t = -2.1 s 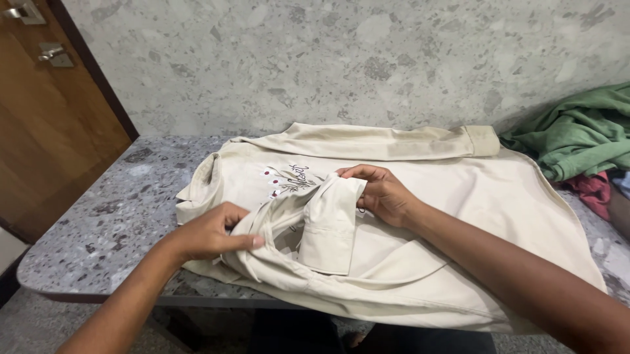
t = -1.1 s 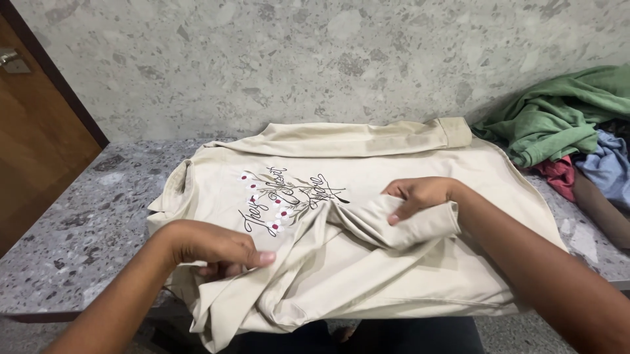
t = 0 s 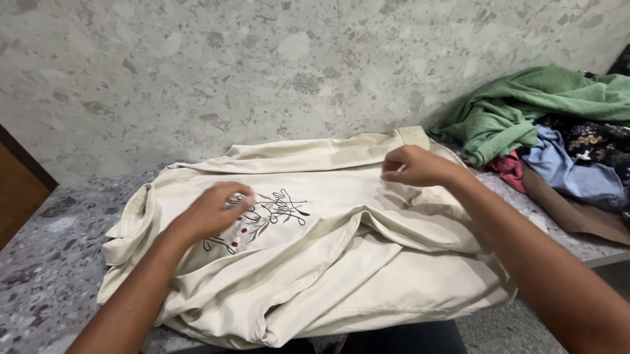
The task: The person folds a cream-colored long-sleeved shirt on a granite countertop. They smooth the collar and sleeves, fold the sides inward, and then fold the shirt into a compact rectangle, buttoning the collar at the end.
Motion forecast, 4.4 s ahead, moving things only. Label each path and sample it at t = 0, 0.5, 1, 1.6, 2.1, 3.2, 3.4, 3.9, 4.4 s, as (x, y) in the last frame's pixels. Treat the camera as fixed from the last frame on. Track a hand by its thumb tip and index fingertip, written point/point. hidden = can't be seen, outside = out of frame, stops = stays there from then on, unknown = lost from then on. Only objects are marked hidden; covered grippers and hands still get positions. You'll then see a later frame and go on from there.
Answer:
cream long-sleeved shirt: (313, 236) (313, 227) (310, 221) (307, 222) (306, 223) (302, 239) (300, 236) (311, 233) (311, 228)
left hand: (250, 202)/(249, 196) (224, 209)/(218, 188) (222, 194)/(216, 189) (217, 253)/(222, 248) (186, 246)/(188, 259) (222, 272)/(215, 267) (276, 308)/(262, 302) (268, 296)/(260, 300) (301, 248)/(287, 253)
right hand: (384, 182)/(388, 181) (376, 178)/(391, 151) (371, 166)/(382, 143) (400, 212)/(392, 190) (416, 182)/(417, 192) (399, 233)/(407, 226) (371, 236)/(376, 218) (406, 208)/(405, 181) (416, 206)/(413, 188)

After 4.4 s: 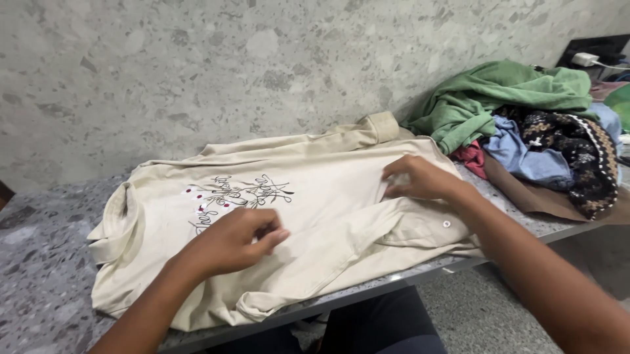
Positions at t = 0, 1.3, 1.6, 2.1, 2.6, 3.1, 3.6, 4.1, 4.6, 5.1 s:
left hand: (286, 234)/(273, 241) (363, 257)/(353, 252) (365, 254)/(357, 253) (372, 264)/(362, 252) (389, 278)/(376, 270) (390, 278)/(379, 265) (393, 286)/(395, 263) (232, 204)/(205, 196) (199, 203)/(184, 186) (203, 244)/(195, 260)
right hand: (391, 191)/(387, 176) (351, 199)/(344, 179) (341, 204)/(337, 172) (353, 182)/(341, 168) (340, 161)/(340, 158) (337, 161)/(337, 145) (334, 158)/(338, 140) (336, 166)/(346, 150) (337, 162)/(341, 144) (364, 206)/(360, 198)

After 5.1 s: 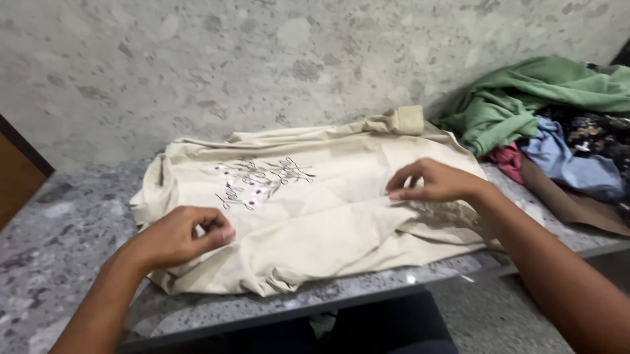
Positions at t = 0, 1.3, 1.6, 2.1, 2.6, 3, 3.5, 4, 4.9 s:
cream long-sleeved shirt: (317, 205) (321, 204) (321, 204) (324, 203) (327, 206) (325, 210) (331, 213) stops
left hand: (231, 223)/(222, 239) (285, 261)/(242, 225) (259, 257)/(272, 243) (269, 230)/(255, 241) (248, 253)/(241, 230) (238, 283)/(237, 252) (222, 306)/(220, 260) (218, 277)/(222, 250) (241, 257)/(252, 261)
right hand: (393, 199)/(389, 191) (426, 222)/(423, 197) (450, 214)/(433, 191) (455, 224)/(443, 195) (468, 216)/(446, 183) (463, 243)/(431, 200) (479, 237)/(453, 195) (475, 240)/(446, 200) (472, 229)/(453, 189)

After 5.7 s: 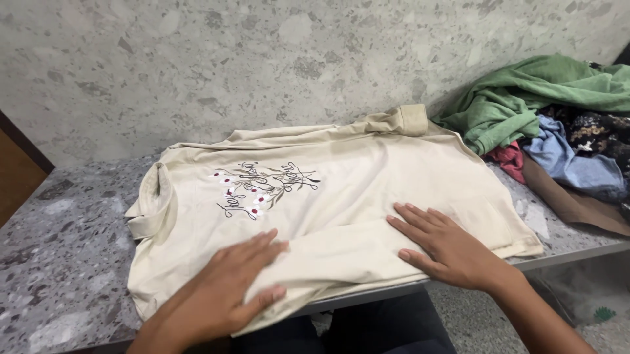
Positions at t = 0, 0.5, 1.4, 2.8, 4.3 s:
cream long-sleeved shirt: (325, 208) (329, 217) (330, 215) (325, 199) (318, 189)
left hand: (275, 286)/(278, 246) (275, 326)/(276, 292) (207, 226)/(199, 213) (234, 272)/(249, 263) (282, 226)/(287, 200)
right hand: (402, 256)/(390, 217) (446, 300)/(415, 233) (471, 254)/(438, 227) (503, 234)/(467, 215) (411, 192)/(420, 167)

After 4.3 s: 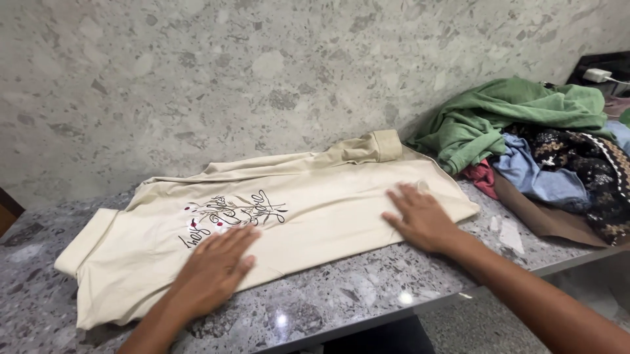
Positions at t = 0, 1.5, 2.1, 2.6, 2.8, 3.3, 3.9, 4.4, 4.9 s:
cream long-sleeved shirt: (290, 218) (288, 227) (289, 226) (289, 225) (290, 225) (294, 226) (298, 238) (301, 225) (297, 219)
left hand: (252, 262)/(259, 232) (222, 217)/(218, 219) (201, 195)/(198, 176) (185, 185)/(186, 180) (190, 196)/(192, 197) (202, 199)/(197, 182) (215, 198)/(208, 179) (212, 175)/(204, 158) (200, 186)/(213, 172)
right hand: (384, 214)/(392, 188) (357, 194)/(355, 179) (365, 153)/(365, 144) (380, 144)/(373, 138) (375, 161)/(367, 156) (379, 164)/(373, 149) (381, 169)/(371, 147) (376, 153)/(376, 138) (389, 154)/(383, 143)

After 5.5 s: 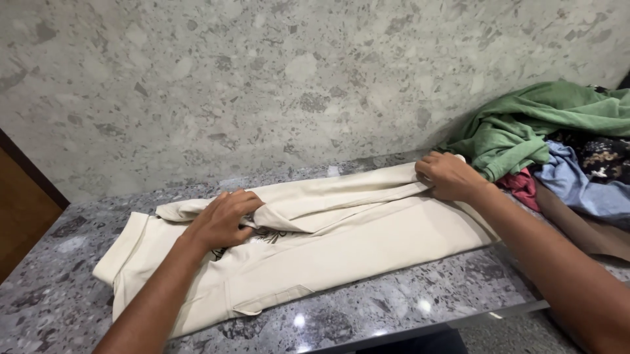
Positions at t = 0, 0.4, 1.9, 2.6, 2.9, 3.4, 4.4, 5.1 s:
cream long-sleeved shirt: (317, 236) (317, 234) (317, 238) (318, 244) (316, 243) (311, 240) (312, 228) (307, 227)
left hand: (254, 230)/(263, 205) (241, 194)/(246, 198) (259, 224)/(265, 221) (262, 212)/(234, 201) (256, 211)/(222, 203) (223, 211)/(221, 210) (234, 237)/(215, 237) (265, 236)/(261, 229)
right hand: (434, 189)/(420, 174) (426, 174)/(424, 167) (436, 192)/(435, 190) (374, 202)/(375, 177) (392, 189)/(409, 168) (412, 178)/(419, 170) (411, 208)/(422, 202) (406, 218)/(408, 213)

